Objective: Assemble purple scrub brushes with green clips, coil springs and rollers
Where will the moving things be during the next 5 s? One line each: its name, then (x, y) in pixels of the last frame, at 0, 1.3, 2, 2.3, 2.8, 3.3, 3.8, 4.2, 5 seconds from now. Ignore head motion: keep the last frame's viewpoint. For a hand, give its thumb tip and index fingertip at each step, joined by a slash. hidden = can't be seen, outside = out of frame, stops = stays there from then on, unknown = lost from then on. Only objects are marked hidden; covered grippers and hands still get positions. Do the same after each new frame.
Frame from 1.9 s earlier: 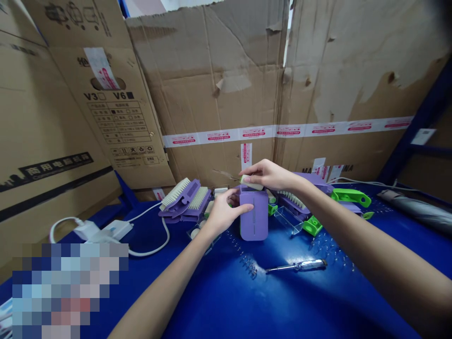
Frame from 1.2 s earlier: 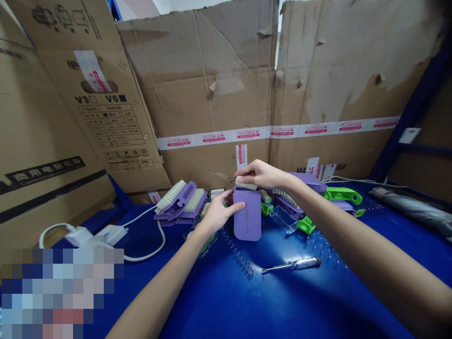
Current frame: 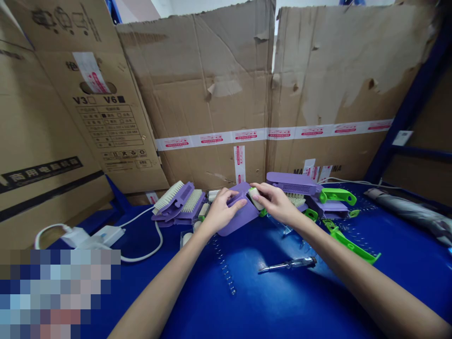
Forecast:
purple scrub brush: (239, 211) (238, 214) (236, 215) (240, 215) (243, 212) (248, 216) (246, 214) (240, 211) (238, 215)
white roller: (256, 197) (250, 194) (249, 197) (253, 196) (252, 204) (259, 211) (256, 209) (251, 202) (243, 210)
left hand: (244, 200)/(241, 196) (240, 198)/(238, 195) (240, 200)/(239, 197) (238, 199)/(240, 192) (249, 220)/(236, 192) (251, 227)/(245, 200) (249, 225)/(242, 199) (248, 219)/(236, 193) (252, 222)/(239, 195)
right hand: (252, 196)/(245, 186) (244, 203)/(243, 181) (240, 208)/(242, 186) (247, 201)/(244, 184) (245, 228)/(246, 189) (250, 228)/(259, 207) (250, 226)/(254, 203) (248, 214)/(252, 189) (243, 237)/(247, 192)

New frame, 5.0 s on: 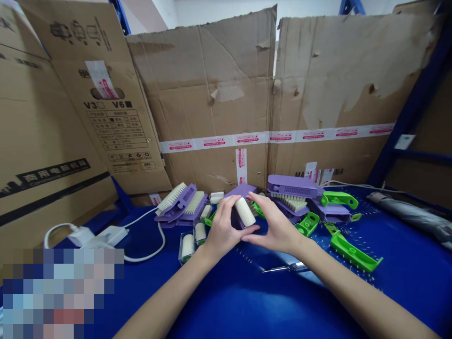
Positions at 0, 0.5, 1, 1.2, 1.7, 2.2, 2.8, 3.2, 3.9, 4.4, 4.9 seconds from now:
purple scrub brush: (240, 217) (252, 212) (250, 212) (252, 209) (251, 211) (251, 213) (253, 212) (254, 209) (259, 199) (258, 201) (256, 204)
white roller: (245, 212) (241, 213) (233, 211) (230, 206) (229, 208) (229, 209) (231, 210) (234, 204) (242, 191) (241, 195) (239, 198)
left hand: (254, 224)/(241, 198) (254, 232)/(238, 197) (246, 223)/(233, 195) (245, 220)/(230, 192) (238, 218)/(230, 193) (231, 218)/(232, 197) (232, 220)/(234, 197) (237, 219)/(227, 186) (219, 195)/(215, 188) (231, 200)/(224, 179) (233, 209)/(233, 189)
right hand: (245, 238)/(249, 194) (246, 230)/(251, 189) (255, 216)/(249, 190) (252, 217)/(255, 188) (250, 221)/(250, 192) (251, 223)/(249, 195) (252, 222)/(248, 196) (253, 218)/(252, 191) (257, 210)/(262, 182) (257, 211)/(260, 185) (257, 212)/(257, 188)

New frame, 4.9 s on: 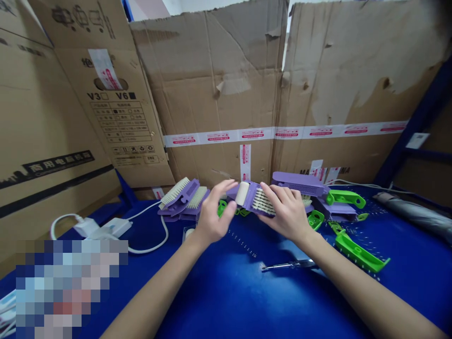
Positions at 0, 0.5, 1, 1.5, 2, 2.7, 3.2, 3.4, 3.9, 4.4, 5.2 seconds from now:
purple scrub brush: (260, 200) (261, 198) (266, 196) (264, 205) (255, 209) (255, 207) stops
white roller: (242, 194) (243, 192) (254, 180) (258, 178) (245, 190) (243, 191) (243, 190) (240, 194) (242, 195) (240, 196) (239, 196)
green plastic clip: (222, 208) (222, 208) (218, 212) (219, 198) (231, 187) (234, 185) (241, 186) (239, 188) (238, 191) (231, 197) (236, 199)
left hand: (237, 204)/(238, 184) (216, 190)/(214, 193) (216, 217)/(211, 212) (221, 207)/(222, 203) (231, 201)/(236, 199) (229, 199)/(234, 192) (229, 199)/(232, 189) (228, 203)/(234, 193) (233, 206)/(242, 200) (233, 197)/(231, 191) (234, 196)/(231, 186)
right hand: (261, 209)/(261, 183) (260, 208)/(264, 183) (259, 206)/(275, 177) (260, 201)/(266, 186) (250, 216)/(260, 187) (249, 217)/(259, 188) (251, 214)/(262, 185) (250, 217)/(260, 187) stops

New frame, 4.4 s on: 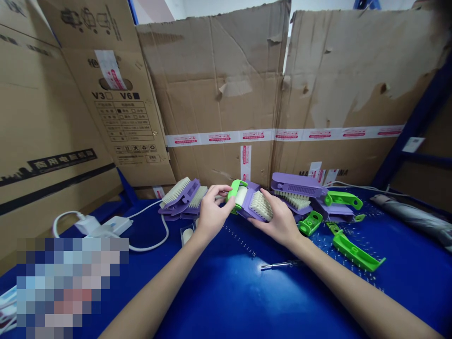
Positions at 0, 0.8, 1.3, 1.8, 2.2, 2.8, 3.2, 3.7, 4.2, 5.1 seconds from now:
purple scrub brush: (257, 204) (256, 204) (267, 203) (266, 205) (266, 204) (264, 205) (264, 205) (272, 197) (254, 211) (242, 209)
white roller: (241, 196) (239, 196) (262, 177) (261, 178) (260, 180) (257, 182) (255, 183) (270, 173) (241, 195) (234, 183)
green plastic clip: (236, 194) (239, 196) (221, 195) (227, 208) (220, 214) stops
left hand: (234, 196)/(232, 191) (235, 196)/(232, 186) (211, 192)/(215, 189) (221, 205)/(226, 201) (219, 203)/(217, 207) (212, 213)/(206, 211) (213, 238)/(210, 210) (212, 201)/(209, 198) (254, 240)/(256, 209) (241, 200)/(239, 195)
right hand: (251, 217)/(260, 189) (252, 217)/(259, 190) (263, 198)/(274, 182) (262, 199)/(271, 184) (261, 201)/(273, 182) (259, 203)/(273, 183) (258, 205)/(272, 183) (268, 195)/(286, 175) (249, 226)/(270, 181) (278, 216)/(280, 207)

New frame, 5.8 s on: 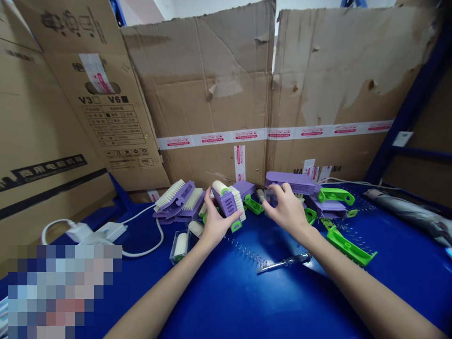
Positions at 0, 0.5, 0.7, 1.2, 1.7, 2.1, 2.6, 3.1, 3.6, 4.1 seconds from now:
purple scrub brush: (230, 205) (229, 204) (229, 204) (230, 206) (242, 209) (237, 209) (237, 214) (237, 216) (240, 215) (249, 213)
white roller: (220, 188) (225, 189) (225, 189) (228, 189) (246, 189) (234, 188) (233, 192) (234, 192) (239, 191) (248, 191)
clear plastic roller cover: (269, 197) (263, 198) (261, 198) (261, 197) (261, 196) (259, 190) (234, 182) (233, 189) (238, 191) (248, 191)
left hand: (240, 211)/(211, 187) (243, 216)/(213, 185) (241, 215)/(213, 185) (238, 217)/(219, 187) (243, 218)/(237, 198) (230, 212)/(232, 193) (228, 212)/(233, 196) (230, 213)/(236, 197) (234, 215)/(239, 198) (252, 227)/(239, 199)
right hand: (265, 199)/(268, 190) (262, 199)/(270, 200) (261, 200)/(271, 205) (261, 200)/(272, 208) (262, 201)/(271, 208) (263, 192)/(266, 187) (237, 186)/(232, 181) (234, 191)/(226, 186) (240, 193)/(233, 183) (241, 200)/(245, 177)

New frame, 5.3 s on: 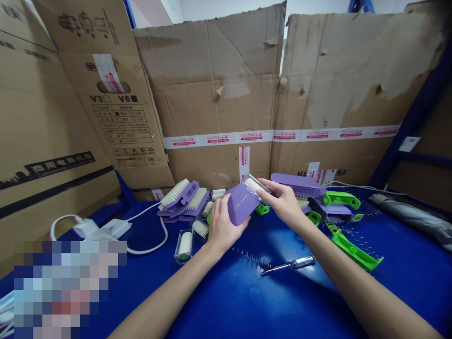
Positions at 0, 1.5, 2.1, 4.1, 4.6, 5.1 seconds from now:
purple scrub brush: (241, 202) (249, 212) (244, 209) hidden hidden hidden
white roller: (253, 186) (251, 188) (240, 186) hidden hidden hidden
clear plastic roller cover: (255, 185) (251, 187) (240, 185) hidden hidden hidden
left hand: (245, 216)/(231, 194) (252, 223)/(234, 195) (255, 226)/(232, 193) (263, 246)/(252, 239) (263, 246)/(252, 238) (262, 242)/(251, 238)
right hand: (257, 191)/(256, 179) (250, 202)/(261, 175) (249, 201)/(252, 182) unknown

